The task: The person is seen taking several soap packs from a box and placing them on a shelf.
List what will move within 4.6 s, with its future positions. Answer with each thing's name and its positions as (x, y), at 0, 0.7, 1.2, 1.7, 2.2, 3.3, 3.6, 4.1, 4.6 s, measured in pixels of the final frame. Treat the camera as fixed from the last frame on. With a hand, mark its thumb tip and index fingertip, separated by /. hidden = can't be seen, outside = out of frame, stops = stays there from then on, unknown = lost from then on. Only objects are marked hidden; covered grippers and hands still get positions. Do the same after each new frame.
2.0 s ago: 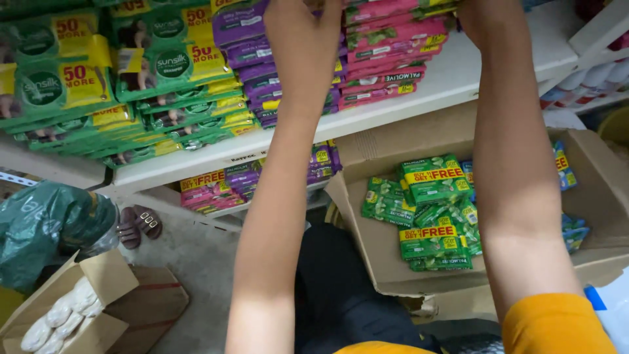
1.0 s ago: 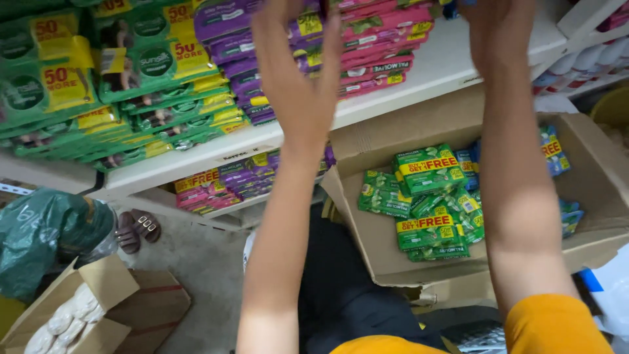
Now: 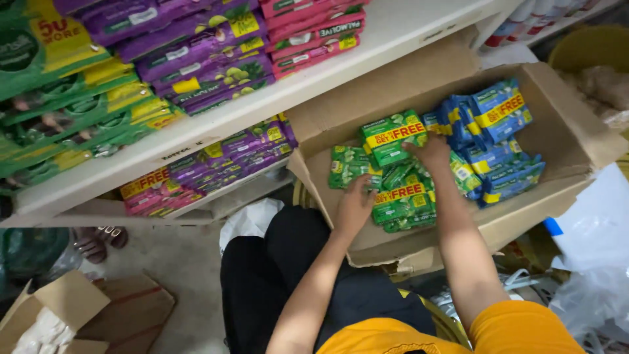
green Palmolive pack: (394, 136) (390, 162) (445, 47) (383, 6) (375, 0) (399, 8) stops
green Palmolive pack: hidden (382, 141) (382, 141) (382, 141) (382, 141) (372, 164) (376, 174) (433, 153) (465, 69)
left hand: (375, 191)/(369, 173) (378, 194)/(356, 171) (381, 198)/(370, 175) (379, 201)/(374, 182) (378, 202)/(375, 182) (361, 178)/(337, 167) (361, 183)/(355, 172) (356, 182)/(367, 176) (361, 190)/(364, 184)
right hand: (403, 145)/(426, 135) (406, 172)/(417, 163) (474, 73)/(479, 55) (419, 9)/outside (411, 15)/outside (393, 173)/(397, 159) (396, 193)/(398, 168) (439, 180)/(456, 150) (495, 97)/(498, 75)

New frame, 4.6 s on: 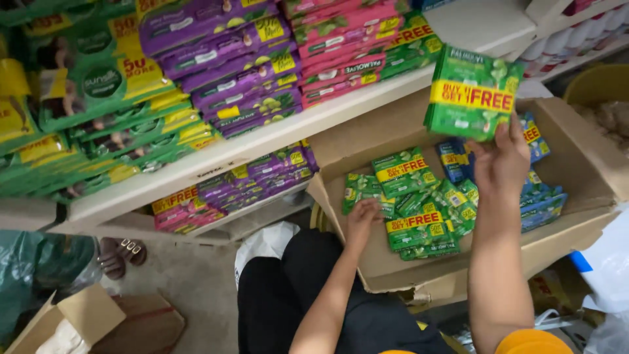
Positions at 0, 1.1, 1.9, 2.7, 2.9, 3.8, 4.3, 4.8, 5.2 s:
green Palmolive pack: (474, 94) (420, 39) (417, 47) (417, 47) (417, 47) (417, 47) (417, 47) hidden hidden
green Palmolive pack: (403, 172) (403, 172) (404, 169) (367, 196) (362, 193) (351, 204) (359, 204) stops
green Palmolive pack: hidden hidden hidden (408, 179) (408, 179) (408, 177) (454, 134) (440, 43) (424, 41)
left hand: (373, 205)/(377, 200) (376, 211)/(377, 205) (373, 209)/(374, 202) (360, 206)/(356, 197) (344, 210)/(337, 193) (331, 213)/(338, 200) (337, 219)/(342, 200) (341, 223)/(343, 199) (342, 222)/(344, 201)
right hand: (503, 121)/(506, 102) (453, 43)/(453, 35) (385, 198)/(385, 179) (391, 215)/(388, 200) (418, 167)/(416, 161) (425, 182)/(426, 175) (467, 159)/(475, 143) (463, 61)/(492, 42) (449, 47)/(472, 30)

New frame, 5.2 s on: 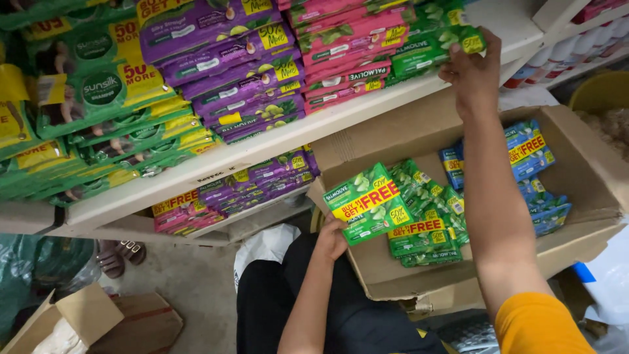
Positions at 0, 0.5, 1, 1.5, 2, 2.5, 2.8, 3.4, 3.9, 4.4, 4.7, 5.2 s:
green Palmolive pack: (368, 204) (368, 203) (370, 201) (397, 190) (487, 57) (445, 27) (436, 26) (437, 46) stops
green Palmolive pack: (395, 197) (395, 197) (395, 197) (395, 197) (395, 197) (395, 197) (395, 197) (395, 197) (395, 197) (392, 212) (376, 222) (371, 224)
right hand: (457, 47)/(479, 29) (448, 46)/(467, 27) (427, 161)/(421, 157) (429, 199)/(428, 187) (528, 83)/(530, 52) (479, 34)/(485, 13) (465, 35)/(475, 18) (461, 114)/(459, 110) (405, 198)/(423, 178) (387, 206)/(403, 187) (375, 208)/(386, 198) (369, 216)/(382, 201)

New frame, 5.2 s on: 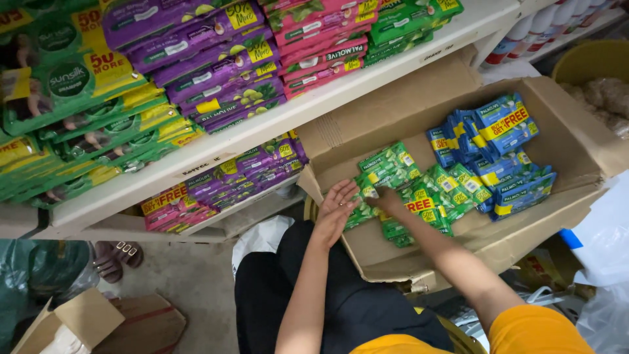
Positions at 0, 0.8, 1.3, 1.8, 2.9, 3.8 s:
green Palmolive pack: (364, 202) (370, 177) (343, 173) (345, 176) (346, 176) (351, 175)
green Palmolive pack: (390, 165) (392, 166) (393, 167) (391, 175) (436, 0) outside
left hand: (351, 205)/(347, 181) (351, 208)/(342, 182) (332, 203)/(333, 189) (334, 204)/(334, 190) (337, 202)/(337, 189) (339, 202)/(338, 188)
right hand: (365, 201)/(377, 184) (410, 171)/(401, 164) (394, 172)/(417, 150) (400, 178)/(413, 166) outside outside

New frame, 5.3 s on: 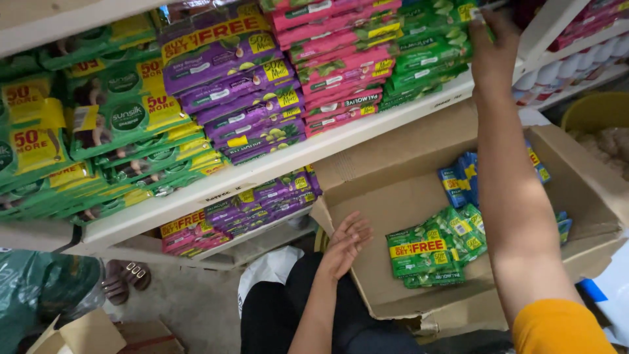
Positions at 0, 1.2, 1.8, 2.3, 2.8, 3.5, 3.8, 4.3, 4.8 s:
green Palmolive pack: (438, 24) (429, 39) hidden hidden hidden hidden hidden hidden hidden
green Palmolive pack: (418, 253) (418, 253) (418, 253) (413, 251) (399, 236) (382, 235) (376, 231) (370, 224) (370, 223)
green Palmolive pack: (433, 278) (433, 278) (433, 278) (433, 278) (433, 278) (421, 276) (434, 247) (492, 145) (438, 47)
left hand: (357, 236)/(358, 214) (356, 241)/(357, 220) (353, 243)/(353, 221) (363, 246)/(360, 221) (372, 249)/(359, 215) (359, 247)/(362, 232) (354, 244)/(358, 230) (349, 238)/(354, 224) (349, 238)/(356, 224)
right hand: (475, 25)/(475, 14) (427, 78)/(432, 48) (430, 208)/(432, 195) (415, 251)/(420, 212) (411, 231)/(420, 204) (411, 252)/(410, 239) (429, 258)/(430, 245) (516, 166)/(518, 140) (484, 38)/(494, 26)

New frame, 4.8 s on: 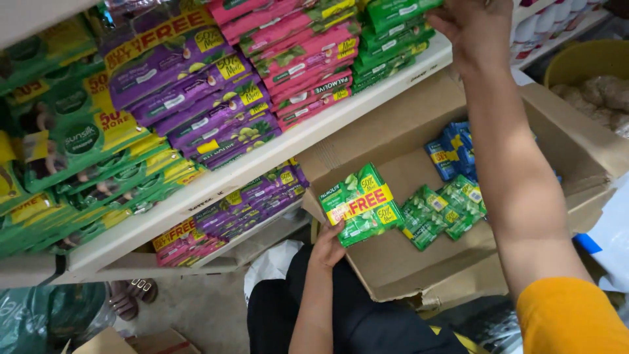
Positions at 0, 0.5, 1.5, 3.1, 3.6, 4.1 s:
green Palmolive pack: (361, 205) (363, 205) (380, 193) hidden outside hidden
left hand: (342, 221)/(348, 207) (344, 221)/(348, 207) (354, 227)/(353, 204) (358, 229)/(359, 204) stops
right hand: outside outside (409, 194)/(412, 185) unknown

